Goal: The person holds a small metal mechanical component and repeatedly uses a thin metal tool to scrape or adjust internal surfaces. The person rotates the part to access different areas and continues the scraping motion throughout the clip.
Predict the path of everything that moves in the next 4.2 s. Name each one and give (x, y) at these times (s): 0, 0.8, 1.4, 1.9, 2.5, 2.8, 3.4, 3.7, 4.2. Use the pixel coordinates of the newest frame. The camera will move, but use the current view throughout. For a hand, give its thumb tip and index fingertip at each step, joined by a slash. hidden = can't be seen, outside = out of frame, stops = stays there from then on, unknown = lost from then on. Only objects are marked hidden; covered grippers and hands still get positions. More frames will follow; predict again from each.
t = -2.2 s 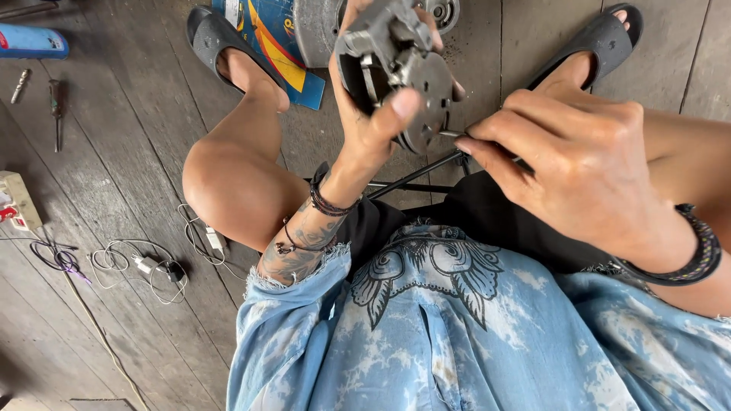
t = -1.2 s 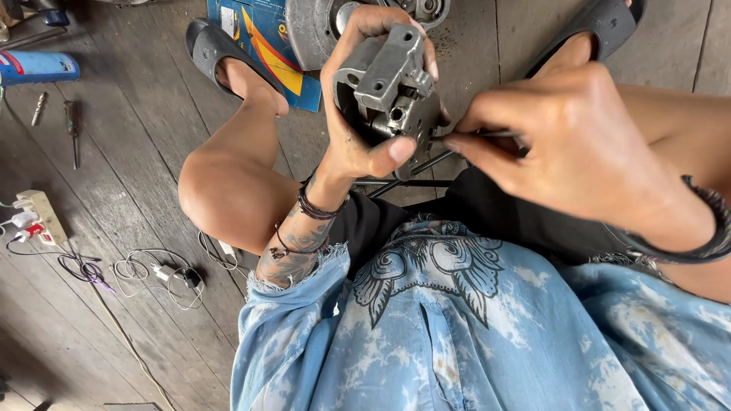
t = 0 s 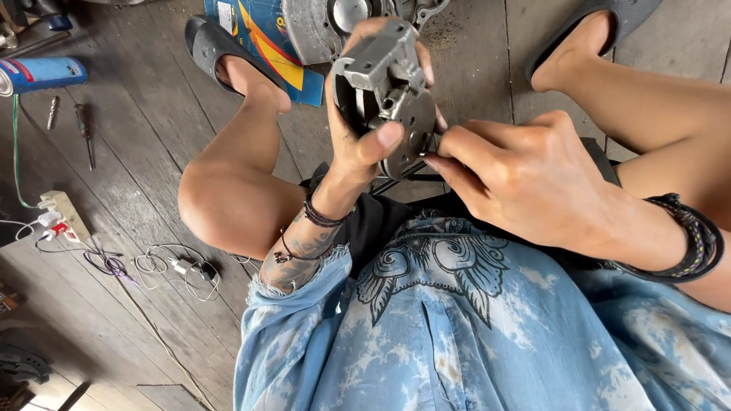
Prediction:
gray metal gear selector housing with notched disc: (386, 96) (404, 108) (397, 105) (392, 96) (373, 89) (381, 83) (399, 105) (365, 63) (386, 76)
thin metal scraping tool: (448, 160) (492, 149) (478, 156) (472, 127) (491, 95) (498, 94) (502, 100) (481, 86) (489, 93)
left hand: (396, 127)/(404, 47) (415, 144)/(437, 51) (404, 141)/(426, 47) (420, 133)/(414, 28) (412, 110)/(365, 17) (417, 103)/(379, 11) (429, 144)/(416, 29) (408, 93)/outside (419, 92)/(401, 5)
right hand: (432, 155)/(458, 156) (445, 163)/(479, 167) (450, 158)/(481, 161) (443, 136)/(477, 151) (462, 95)/(504, 110) (466, 99)/(492, 106) (464, 115)/(480, 132) (467, 96)/(481, 103) (451, 106)/(459, 106)

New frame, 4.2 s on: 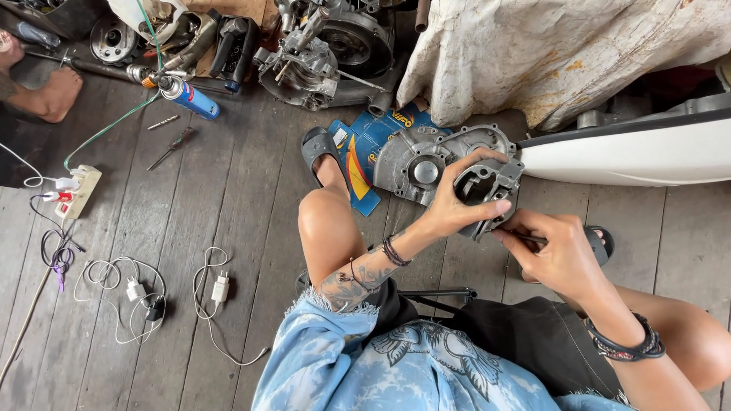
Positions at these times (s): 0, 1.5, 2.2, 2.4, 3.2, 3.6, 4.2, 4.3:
gray metal gear selector housing with notched disc: (488, 192) (476, 181) (479, 186) (482, 200) (480, 184) (490, 202) (494, 206) (497, 205)
thin metal scraping tool: (525, 236) (517, 235) (510, 235) (515, 235) (539, 214) (557, 252) (543, 252) (581, 265)
left hand: (507, 204)/(507, 167) (493, 198)/(497, 156) (491, 203)/(498, 164) (498, 221)/(505, 177) (474, 165)/(467, 148) (507, 203)/(483, 195) (515, 206)/(492, 193) (514, 203)/(492, 186)
right hand: (500, 235)/(504, 238) (500, 228)/(514, 239) (486, 231)/(500, 237) (488, 234)/(509, 247) (548, 222)/(552, 219) (550, 249)/(535, 247) (548, 253)/(533, 251) (563, 255)/(544, 252)

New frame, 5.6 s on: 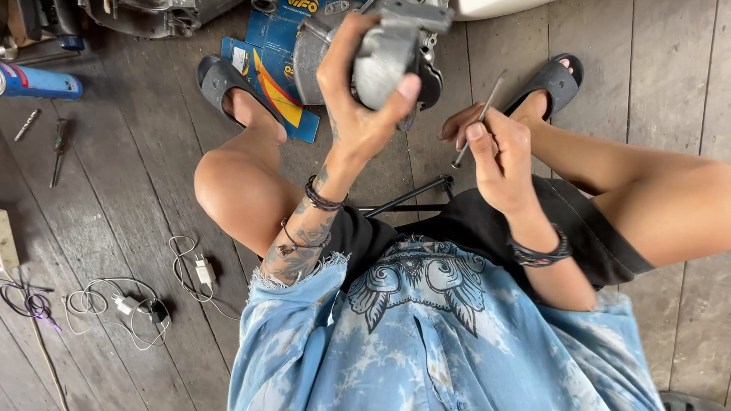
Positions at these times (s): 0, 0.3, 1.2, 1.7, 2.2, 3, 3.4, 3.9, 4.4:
gray metal gear selector housing with notched disc: (395, 59) (393, 50) (403, 45) (413, 63) (409, 87) (423, 104) (412, 101) (409, 97) (418, 97)
thin metal scraping tool: (480, 119) (474, 115) (536, 50) (463, 118) (468, 144) (448, 173) (467, 164) (471, 164) (468, 158)
left hand: (411, 80)/(393, 33) (363, 32)/outside (357, 19)/(423, 18) (396, 35)/(437, 44) (397, 63)/(439, 43) (415, 93)/(467, 59) (407, 94)/(451, 63) (397, 94)/(446, 56) (414, 89)/(445, 57)
right hand: (474, 126)/(454, 143) (475, 118)/(483, 125) (543, 61)/(536, 51) (470, 115)/(485, 122) (475, 135)/(498, 146) (453, 173)/(476, 177) (439, 162)/(454, 170) (445, 158)/(467, 170) (438, 156)/(459, 164)

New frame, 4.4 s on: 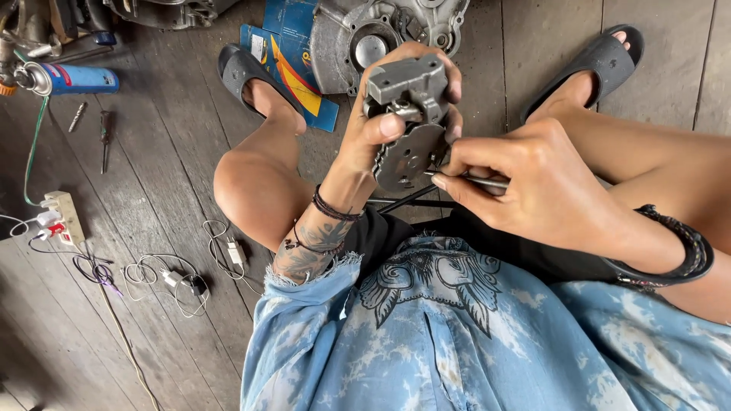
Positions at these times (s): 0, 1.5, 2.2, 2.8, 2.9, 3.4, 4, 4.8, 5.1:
gray metal gear selector housing with notched disc: (409, 121) (398, 124) (394, 122) (391, 123) (386, 129) (377, 128) (400, 120) (373, 139) (372, 137)
thin metal scraping tool: (471, 179) (475, 162) (476, 186) (467, 177) (469, 174) (473, 197) (464, 188) (461, 193) (465, 204)
left hand: (400, 119)/(444, 71) (383, 124)/(425, 71) (375, 125)/(421, 68) (372, 131)/(408, 71) (367, 134)/(407, 79) (356, 128)/(403, 75) (392, 125)/(418, 68) (342, 135)/(401, 87) (335, 129)/(404, 85)
right hand: (438, 176)/(460, 185) (436, 168)/(467, 180) (449, 183)/(477, 196) (434, 177)/(468, 193) (434, 176)/(469, 192) (449, 190)/(482, 206) (440, 179)/(465, 186) (425, 193)/(457, 210) (438, 198)/(470, 212)

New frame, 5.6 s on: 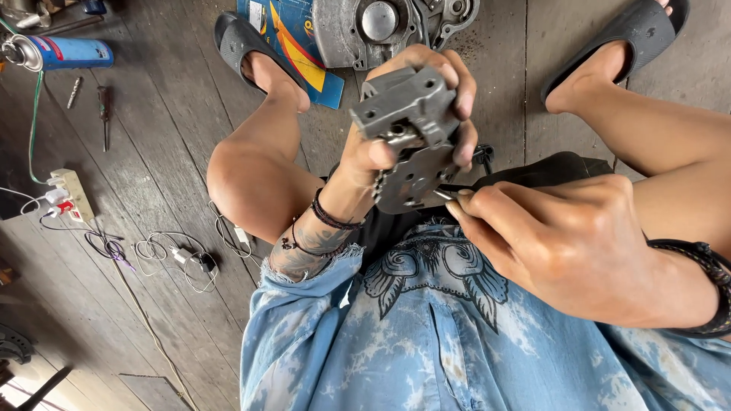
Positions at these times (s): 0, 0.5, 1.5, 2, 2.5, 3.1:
gray metal gear selector housing with notched disc: (409, 137) (417, 133) (408, 78) (435, 72) (406, 63) (431, 50)
thin metal scraping tool: (459, 200) (496, 181) (565, 108) (509, 70) (452, 67) hidden
left hand: (386, 155)/(448, 85) (399, 137)/(457, 78) (402, 57)/(430, 29) (447, 50)/(409, 56) (417, 55)/(385, 64) (445, 62)/(430, 29)
right hand: (460, 199)/(492, 215) (459, 184)/(491, 196) (531, 103)/(562, 110) (523, 74)/(515, 62) (462, 68)/(454, 60) (490, 79)/(481, 67)

